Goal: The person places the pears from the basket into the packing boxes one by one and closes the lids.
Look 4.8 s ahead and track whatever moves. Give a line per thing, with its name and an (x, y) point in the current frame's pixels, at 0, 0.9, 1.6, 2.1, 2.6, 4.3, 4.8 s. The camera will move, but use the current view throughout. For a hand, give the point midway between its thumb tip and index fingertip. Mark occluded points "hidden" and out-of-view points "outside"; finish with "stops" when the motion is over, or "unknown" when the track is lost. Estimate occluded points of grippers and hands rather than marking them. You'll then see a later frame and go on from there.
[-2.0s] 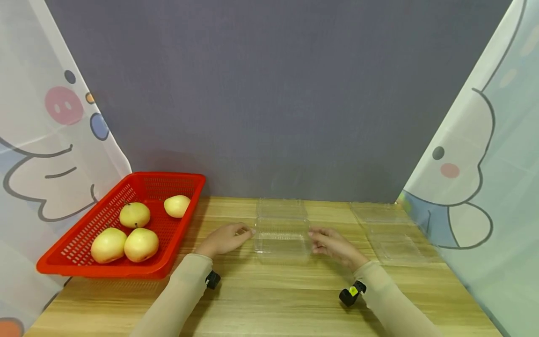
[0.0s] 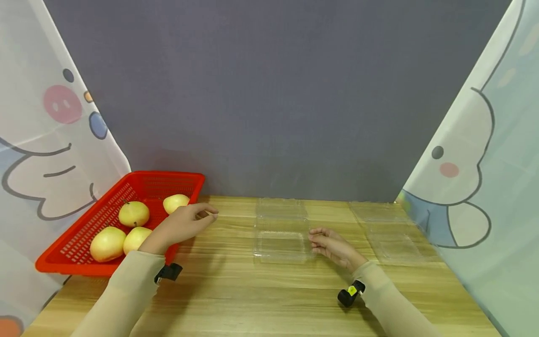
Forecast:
left hand: (214, 219) (177, 190) (169, 185) (169, 189) (167, 195) unknown

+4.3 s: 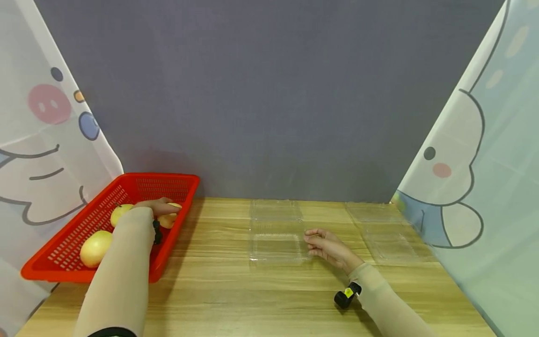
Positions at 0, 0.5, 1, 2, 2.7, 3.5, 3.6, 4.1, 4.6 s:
yellow pear: hidden hidden (168, 215) (172, 193) (183, 188) (198, 193) (202, 194) (219, 200) (241, 211)

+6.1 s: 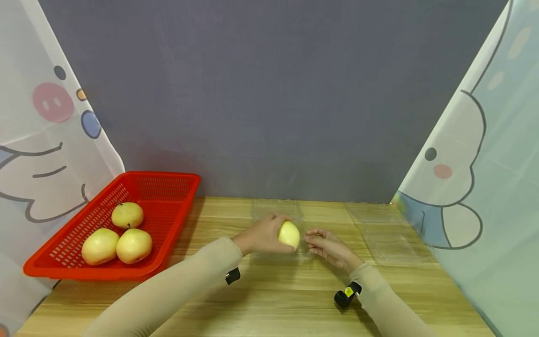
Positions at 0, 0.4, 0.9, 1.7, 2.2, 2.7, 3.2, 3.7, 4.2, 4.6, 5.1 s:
left hand: (295, 238) (298, 237) (300, 239) (299, 245) (299, 247) (301, 248) (301, 243) (299, 242) (295, 239) (291, 232) (282, 223)

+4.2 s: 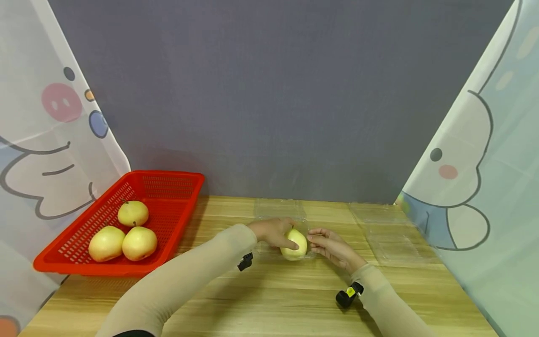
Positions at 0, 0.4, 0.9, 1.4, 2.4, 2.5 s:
left hand: (298, 238) (294, 232) (284, 222) (265, 214) (213, 205) (207, 204)

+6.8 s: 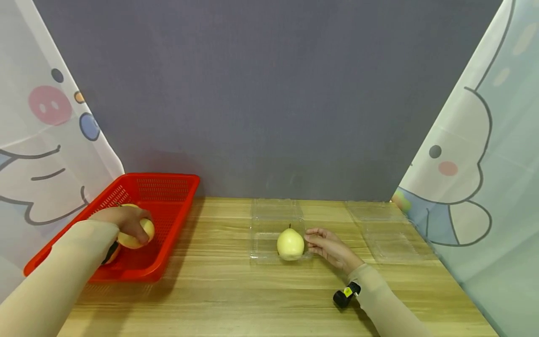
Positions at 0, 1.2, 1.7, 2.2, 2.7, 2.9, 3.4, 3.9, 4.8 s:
yellow pear: (136, 231) (163, 217) (175, 218) (186, 222) (203, 224) (210, 225) (227, 227) (239, 228) (260, 232)
left hand: (140, 238) (166, 225) (177, 226) (190, 229) (206, 231) (213, 232) (229, 235) (241, 236) (265, 238)

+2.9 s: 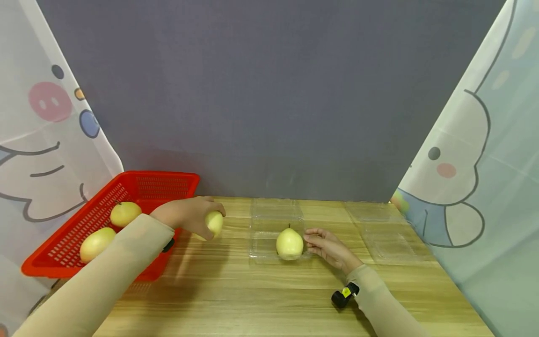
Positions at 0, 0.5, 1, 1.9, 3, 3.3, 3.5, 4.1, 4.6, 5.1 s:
yellow pear: (210, 224) (226, 226) (238, 228) (260, 232) (267, 238) (266, 240) (266, 241) (266, 242) stops
left hand: (212, 231) (228, 234) (241, 235) (264, 238) (274, 245) (273, 245) (272, 246) (275, 248) stops

